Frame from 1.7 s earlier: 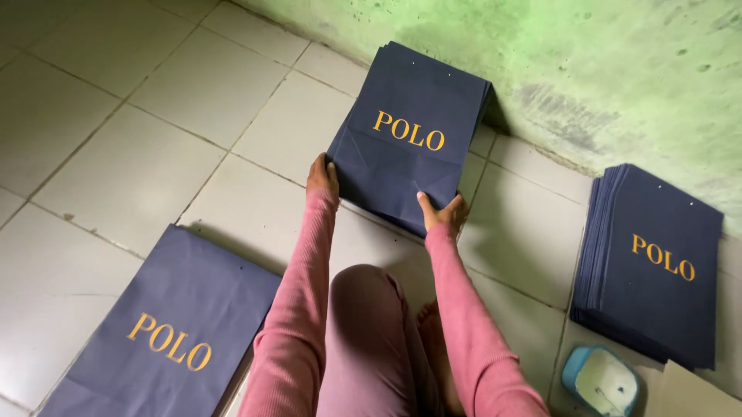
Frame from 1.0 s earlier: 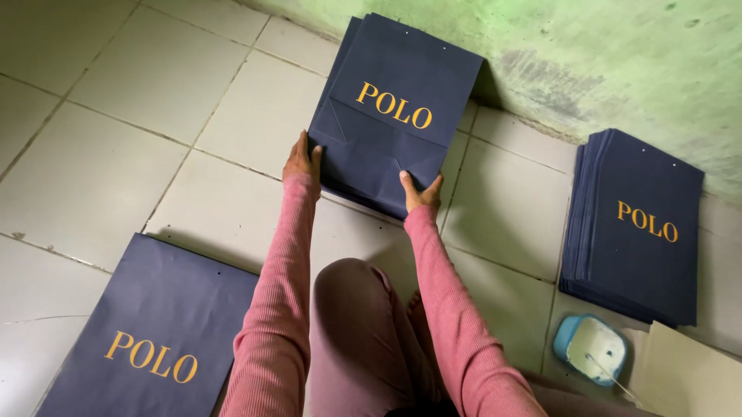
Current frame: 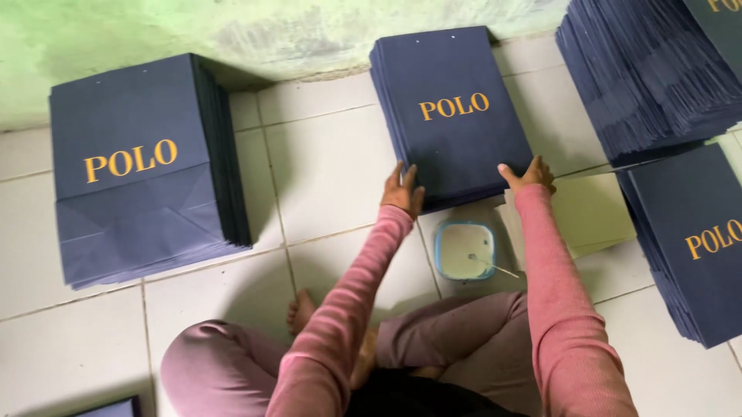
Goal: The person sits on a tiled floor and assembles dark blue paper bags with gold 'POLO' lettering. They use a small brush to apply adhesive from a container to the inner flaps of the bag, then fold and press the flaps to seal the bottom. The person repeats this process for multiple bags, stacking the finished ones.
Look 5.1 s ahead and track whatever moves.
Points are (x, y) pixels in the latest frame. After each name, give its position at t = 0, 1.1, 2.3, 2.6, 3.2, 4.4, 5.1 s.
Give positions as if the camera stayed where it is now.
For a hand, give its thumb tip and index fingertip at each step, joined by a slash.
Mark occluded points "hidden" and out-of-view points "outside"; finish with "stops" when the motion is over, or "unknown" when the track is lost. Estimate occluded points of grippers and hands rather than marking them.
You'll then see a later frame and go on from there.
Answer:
dark blue POLO paper bag: (454, 112) (332, 184) (331, 196) (338, 205) (350, 209) (357, 200) (344, 191)
beige cardboard insert: (586, 215) (586, 215) (586, 215) (586, 215) (586, 215) (612, 156) (357, 224)
left hand: (423, 190)/(414, 166) (306, 241)/(290, 234) (326, 251)/(303, 235) (297, 250)/(291, 229) (295, 255)/(287, 224) (298, 247)/(297, 214) (299, 246)/(294, 213)
right hand: (500, 165)/(540, 155) (355, 243)/(351, 221) (360, 230)/(360, 180) (409, 211)/(396, 173) (423, 213)/(415, 194) (644, 210)/(659, 204) (365, 196)/(361, 194)

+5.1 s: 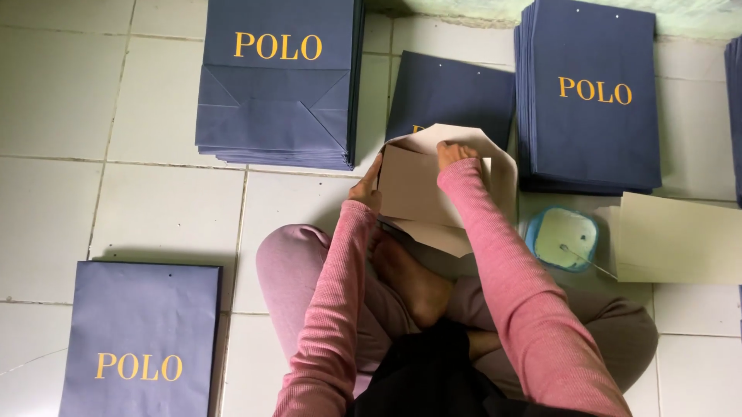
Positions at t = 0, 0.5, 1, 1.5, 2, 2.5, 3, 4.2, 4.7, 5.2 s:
beige cardboard insert: (427, 188) (448, 200) (437, 194) (437, 195) (437, 192) (438, 193) (446, 196) stops
left hand: (376, 191)/(382, 157) (378, 194)/(384, 157) (376, 194)/(383, 157) (376, 194)/(383, 157) (376, 192)/(384, 155) (378, 195)/(385, 155) (405, 195)/(409, 183) (425, 220)/(439, 203) stops
right hand: (453, 163)/(447, 160) (388, 218)/(392, 183) (432, 218)/(434, 178) (438, 230)/(430, 190) (440, 227)/(432, 187) (441, 228)/(431, 188) (442, 231)/(430, 190) (597, 272)/(602, 255) (591, 256)/(585, 245) (574, 265)/(569, 256)

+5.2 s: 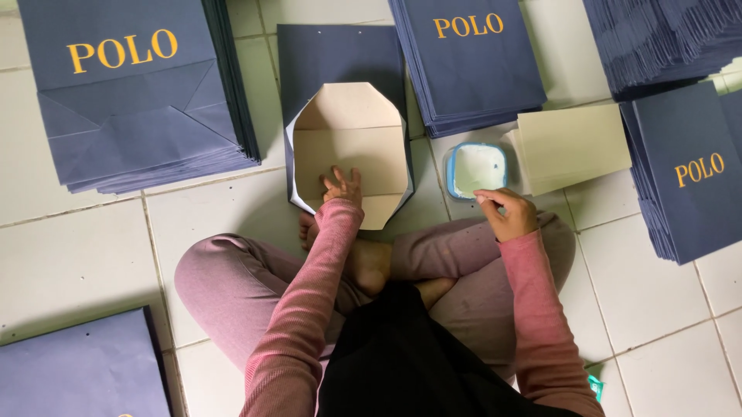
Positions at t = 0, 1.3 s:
small glue brush: (487, 197) (396, 162)
left hand: (344, 196)/(355, 173) (357, 205)/(350, 186)
right hand: (481, 199)/(475, 193) (400, 161)/(397, 161)

